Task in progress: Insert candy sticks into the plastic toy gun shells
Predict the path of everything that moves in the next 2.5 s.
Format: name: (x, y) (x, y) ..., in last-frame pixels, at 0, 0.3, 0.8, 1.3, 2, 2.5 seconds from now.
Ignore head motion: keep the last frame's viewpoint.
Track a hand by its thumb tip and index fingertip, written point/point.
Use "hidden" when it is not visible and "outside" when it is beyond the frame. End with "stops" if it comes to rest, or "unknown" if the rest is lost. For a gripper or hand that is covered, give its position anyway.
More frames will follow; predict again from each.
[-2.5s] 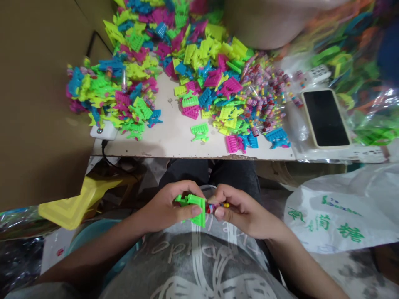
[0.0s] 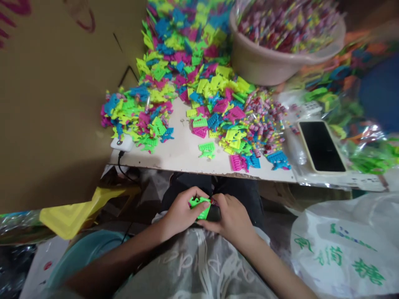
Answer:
green plastic toy gun shell: (201, 207) (196, 167) (190, 161) (187, 161) (190, 160) (189, 165)
wrapped candy stick: (214, 203) (210, 167) (207, 161) hidden hidden (202, 170)
left hand: (207, 201)/(206, 199) (201, 168)/(202, 169) (193, 161)/(192, 163) (194, 162)/(191, 164) (193, 161)/(191, 163) (194, 159)/(194, 159)
right hand: (197, 216)/(212, 204) (209, 169)/(208, 169) (231, 112)/(229, 153) (192, 114)/(204, 151) (203, 166)/(201, 166) (200, 171)/(197, 159)

